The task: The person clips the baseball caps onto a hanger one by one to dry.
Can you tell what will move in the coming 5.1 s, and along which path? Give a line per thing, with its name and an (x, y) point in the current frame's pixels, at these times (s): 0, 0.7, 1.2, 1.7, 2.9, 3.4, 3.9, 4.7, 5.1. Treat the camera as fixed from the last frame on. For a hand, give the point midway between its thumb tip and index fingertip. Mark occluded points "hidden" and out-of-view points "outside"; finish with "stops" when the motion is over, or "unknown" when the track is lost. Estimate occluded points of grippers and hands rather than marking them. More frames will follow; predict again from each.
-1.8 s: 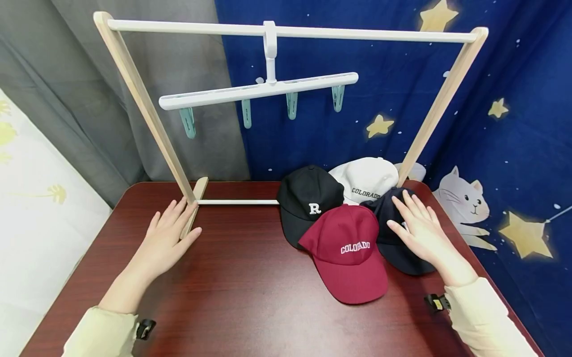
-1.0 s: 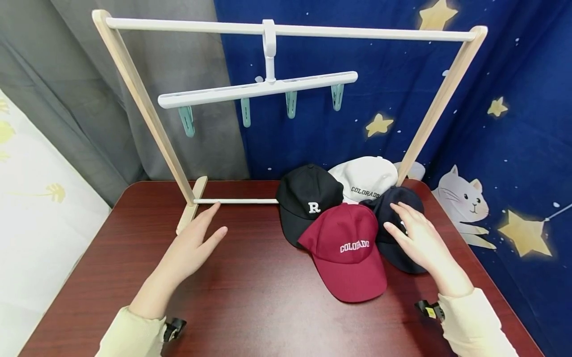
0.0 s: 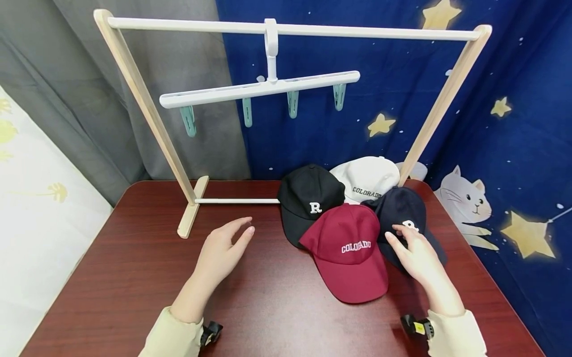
left hand: (247, 224) (264, 225) (275, 229) (284, 234) (299, 240) (303, 245) (308, 248) (312, 251) (311, 246)
right hand: (387, 230) (381, 240) (381, 244) (380, 247) (378, 248) (376, 248) (373, 251) (371, 254) (369, 253)

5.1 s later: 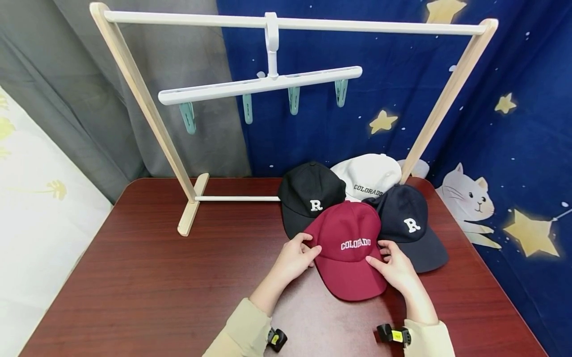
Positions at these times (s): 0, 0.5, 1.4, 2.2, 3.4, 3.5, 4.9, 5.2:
maroon Colorado baseball cap: (348, 249) (347, 248) (347, 245) (347, 243) (346, 243) (346, 243) (344, 238) (345, 236)
right hand: (370, 251) (369, 251) (371, 245) (372, 243) (372, 239) (372, 238) (372, 234) (373, 233)

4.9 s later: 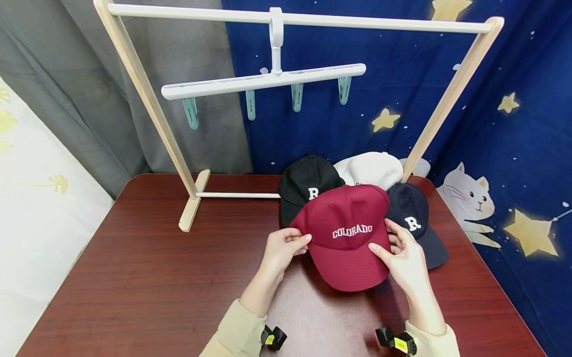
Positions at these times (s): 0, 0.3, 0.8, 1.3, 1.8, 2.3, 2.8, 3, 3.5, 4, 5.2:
maroon Colorado baseball cap: (345, 236) (346, 233) (347, 231) (348, 226) (343, 218) (335, 206) (320, 200) (316, 200) (305, 198) (295, 198) (267, 195)
left hand: (304, 238) (308, 241) (308, 240) (307, 234) (302, 226) (293, 216) (281, 213) (276, 213) (266, 211) (259, 212) (233, 213)
right hand: (373, 232) (374, 231) (377, 228) (379, 221) (377, 213) (371, 205) (355, 198) (350, 197) (340, 196) (330, 194) (304, 191)

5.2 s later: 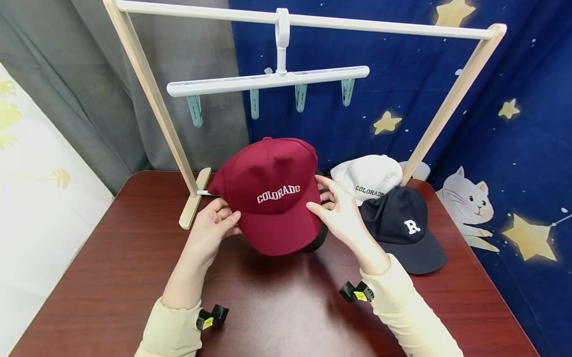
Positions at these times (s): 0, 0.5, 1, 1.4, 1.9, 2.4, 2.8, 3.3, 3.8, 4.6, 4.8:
maroon Colorado baseball cap: (269, 194) (260, 195) (257, 192) (254, 190) (252, 187) (252, 184) (251, 182) (251, 178) stops
left hand: (235, 211) (227, 213) (225, 210) (223, 208) (222, 205) (221, 204) (222, 201) (221, 199) stops
right hand: (306, 191) (297, 190) (292, 186) (289, 183) (286, 180) (284, 177) (283, 176) (282, 173) stops

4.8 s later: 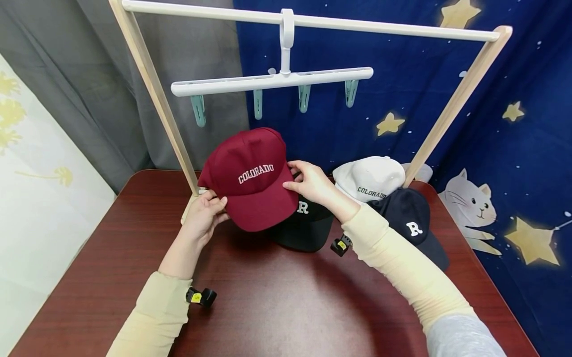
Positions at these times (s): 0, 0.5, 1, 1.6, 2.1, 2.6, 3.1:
right hand: (281, 173) (283, 153) (279, 128) (269, 106) (261, 100) (255, 96) (254, 92)

